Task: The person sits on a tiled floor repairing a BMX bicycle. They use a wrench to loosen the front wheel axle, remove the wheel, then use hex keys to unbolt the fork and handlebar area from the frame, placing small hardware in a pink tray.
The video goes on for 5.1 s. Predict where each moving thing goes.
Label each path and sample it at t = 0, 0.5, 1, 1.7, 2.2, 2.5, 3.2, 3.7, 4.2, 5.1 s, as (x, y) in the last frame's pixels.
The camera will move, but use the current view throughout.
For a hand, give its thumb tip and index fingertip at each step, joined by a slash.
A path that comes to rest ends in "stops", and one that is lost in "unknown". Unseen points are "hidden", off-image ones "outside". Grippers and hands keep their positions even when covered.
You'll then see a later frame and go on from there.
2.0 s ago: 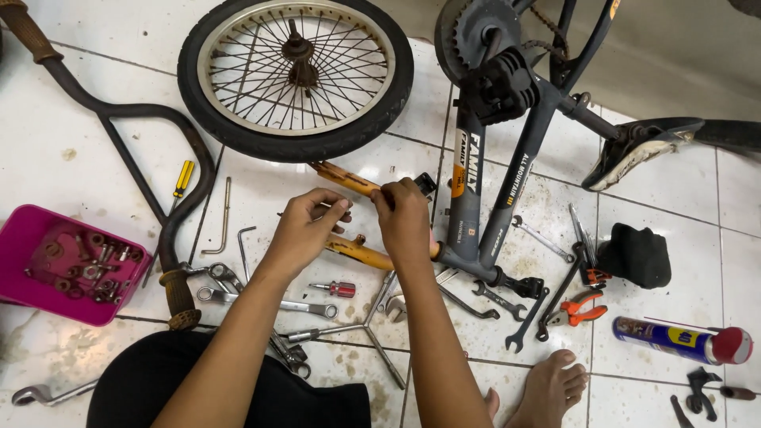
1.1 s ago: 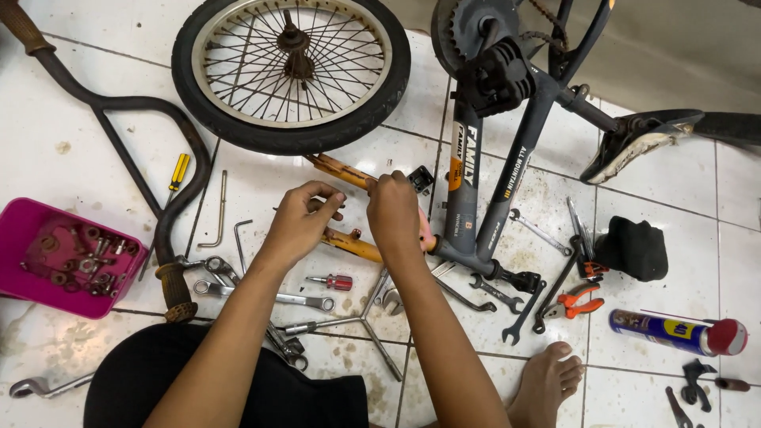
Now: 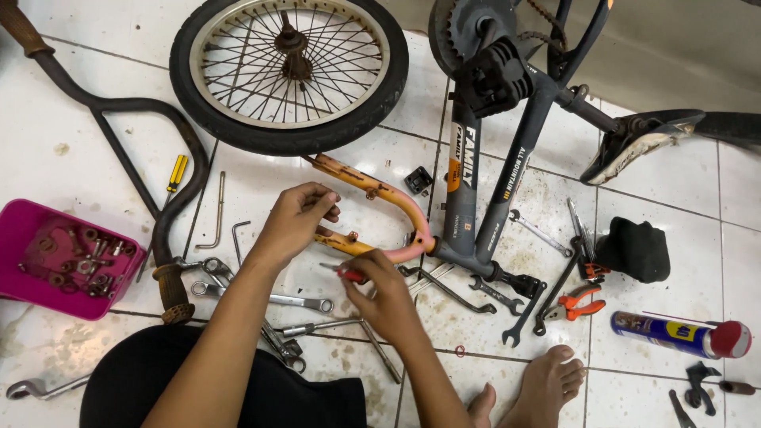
grey BMX frame with orange fork: (465, 155) (465, 155) (465, 155) (465, 155) (465, 155) (465, 155) (465, 155) (465, 155) (465, 158) (444, 201)
silver L-shaped hex key: (237, 245) (237, 245) (237, 245) (237, 245) (237, 245) (237, 245) (256, 236) (323, 204) (396, 224) (384, 246)
stubby red screwdriver: (346, 272) (402, 201) (342, 270) (332, 283) stops
left hand: (336, 195)/(340, 202) (332, 190)/(341, 201) (314, 181)/(327, 199) (72, 265)/(68, 249) (78, 243)/(79, 238) (153, 227)/(157, 215) (216, 231)/(210, 217) (261, 212)/(251, 182) (350, 262)/(343, 245) (328, 263)/(322, 246)
right hand: (345, 283)/(346, 267) (395, 208)/(405, 196) (337, 281)/(350, 272) (250, 291)/(251, 283) (241, 276)/(249, 263) (246, 268)/(247, 254) (271, 270)/(269, 247) (316, 220)/(322, 205) (388, 238)/(394, 233) (385, 256)/(382, 242)

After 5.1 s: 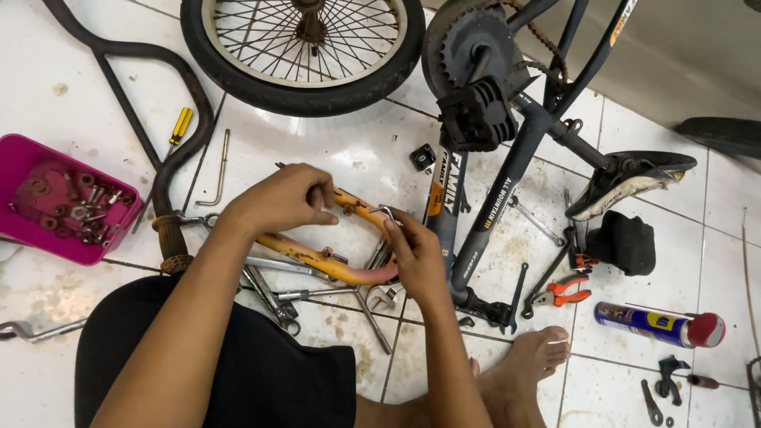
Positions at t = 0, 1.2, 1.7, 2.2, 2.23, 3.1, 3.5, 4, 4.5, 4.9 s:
silver L-shaped hex key: (388, 215) (361, 217) (364, 217) (370, 216) (370, 216) (392, 224) (392, 204) (373, 161) (307, 140) (273, 162)
left hand: (331, 227)/(326, 211) (348, 216)/(355, 203) (352, 219)/(356, 202) (351, 211)/(354, 204) (352, 213)/(354, 205) (359, 212)/(358, 209) (349, 211)/(363, 206) (347, 213)/(358, 203) (343, 212)/(348, 186) (259, 174)/(246, 191)
right hand: (387, 224)/(385, 212) (362, 226)/(361, 215) (373, 227)/(362, 205) (378, 223)/(381, 232) (378, 223)/(381, 232) (436, 228)/(426, 231) (438, 187)/(423, 194) (381, 125)/(368, 133) (311, 148)/(307, 143) (292, 199)/(292, 165)

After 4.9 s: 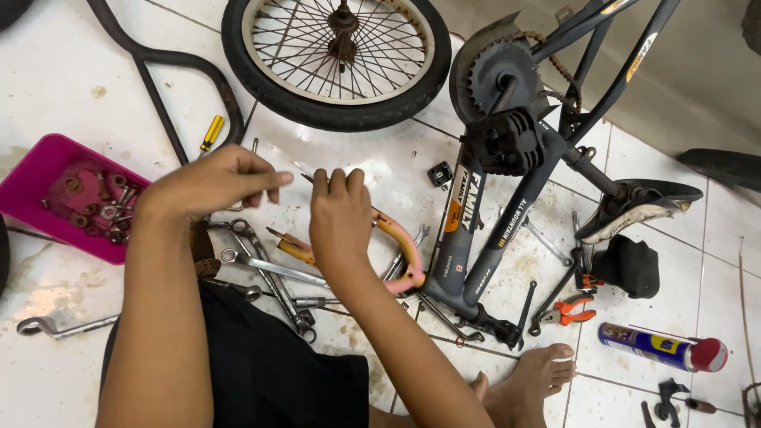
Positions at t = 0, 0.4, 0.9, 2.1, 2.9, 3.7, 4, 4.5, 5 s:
grey BMX frame with orange fork: (465, 200) (465, 200) (469, 200) (476, 209) (482, 215) (485, 218) (483, 219) (482, 219) (479, 210)
silver L-shaped hex key: (309, 174) (319, 273) (407, 224) (335, 198) (395, 254) (395, 187) (329, 197) (355, 288) (412, 229)
left hand: (293, 184)/(277, 199) (350, 197)/(364, 182) (376, 233)/(384, 221) (338, 153)/(337, 148) (377, 239)/(393, 229) (361, 236)/(357, 220) (329, 185)/(329, 164) (375, 236)/(390, 215) (385, 237)/(391, 223)
right hand: (320, 209)/(323, 177) (306, 266)/(315, 262) (425, 227)/(429, 219) (360, 236)/(355, 203) (393, 261)/(400, 254) (380, 221)/(389, 204) (372, 233)/(370, 211) (371, 262)/(372, 248) (419, 234)/(426, 223)

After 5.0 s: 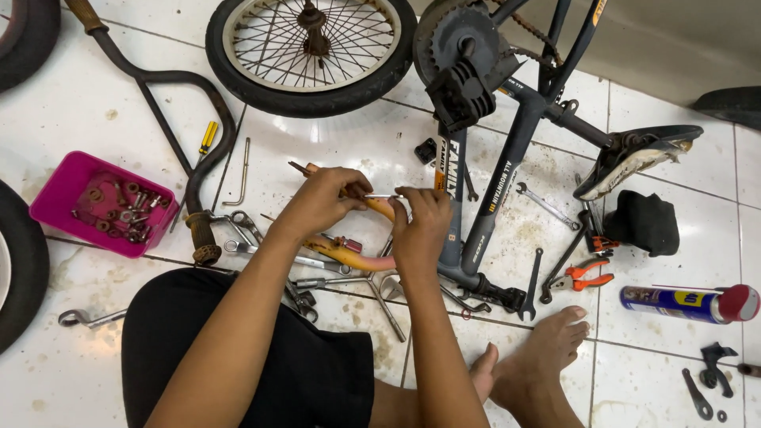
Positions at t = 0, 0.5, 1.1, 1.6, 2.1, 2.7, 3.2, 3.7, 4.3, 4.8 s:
silver L-shaped hex key: (388, 196) (364, 148) (352, 145) (309, 232) (381, 200) (385, 150) (367, 141) (299, 168) (363, 209) (399, 175)
left hand: (365, 209)/(370, 194) (362, 202)/(359, 192) (313, 141)/(312, 125) (339, 174)/(346, 156) (356, 209)/(374, 198) (356, 204)/(366, 188) (356, 207)/(355, 192) (279, 124)/(269, 133) (357, 207)/(372, 198) (359, 207)/(366, 194)
right hand: (395, 200)/(399, 188) (362, 182)/(371, 167) (357, 189)/(357, 171) (322, 222)/(335, 213) (388, 205)/(392, 194) (368, 185)/(367, 163) (358, 171)/(366, 156) (340, 200)/(328, 179) (359, 237)/(349, 223) (373, 200)/(384, 187)

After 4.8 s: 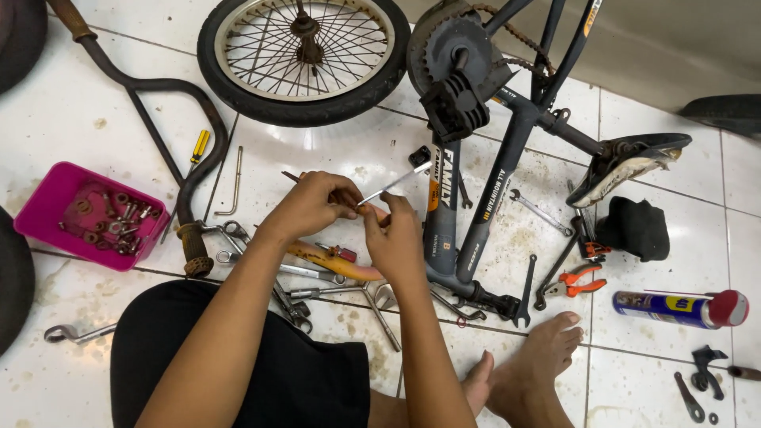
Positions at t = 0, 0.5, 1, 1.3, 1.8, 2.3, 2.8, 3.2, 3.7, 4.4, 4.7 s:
silver L-shaped hex key: (394, 183) (355, 156) (303, 220) (351, 227) (403, 195) (357, 158) (306, 235) (335, 257) (378, 216) (357, 155) (313, 185)
left hand: (353, 215)/(361, 203) (308, 183)/(310, 172) (321, 178)/(328, 162) (343, 215)/(361, 205) (351, 216)/(360, 208) (335, 197)/(341, 187) (327, 176)/(341, 162) (348, 218)/(364, 210) (355, 221)/(355, 208) (327, 202)/(300, 206) (315, 165)/(304, 180)
right hand: (368, 209)/(379, 195) (349, 198)/(351, 183) (329, 227)/(326, 214) (342, 229)/(350, 209) (366, 208)/(366, 197) (353, 201)/(373, 157) (334, 234)/(319, 221) (350, 254)/(341, 237) (389, 221)/(386, 204) (351, 187)/(353, 167) (332, 209)/(321, 181)

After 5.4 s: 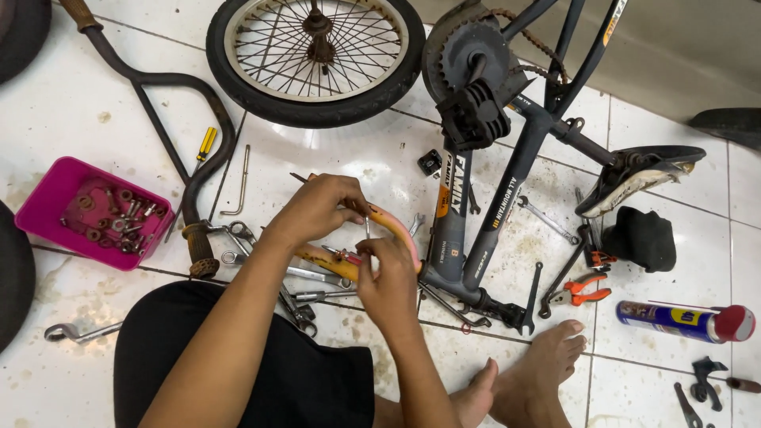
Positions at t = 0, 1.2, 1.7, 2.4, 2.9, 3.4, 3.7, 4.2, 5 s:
silver L-shaped hex key: (367, 235) (364, 162) (364, 163) (339, 167) (333, 212) (309, 246) (317, 256) (348, 278) (416, 221)
left hand: (360, 221)/(366, 211) (340, 165)/(336, 158) (363, 181)/(368, 175) (351, 170)/(347, 150) (334, 197)/(331, 187) (348, 226)/(342, 248) (350, 242)/(344, 256) (352, 219)/(355, 206) (367, 223)/(372, 211)
right hand: (364, 256)/(360, 247) (360, 208)/(362, 198) (360, 213)/(363, 202) (359, 220)/(357, 205) (365, 226)/(351, 214) (360, 220)/(361, 230) (354, 218)/(353, 230) (356, 225)/(365, 229) (381, 215)/(386, 206)

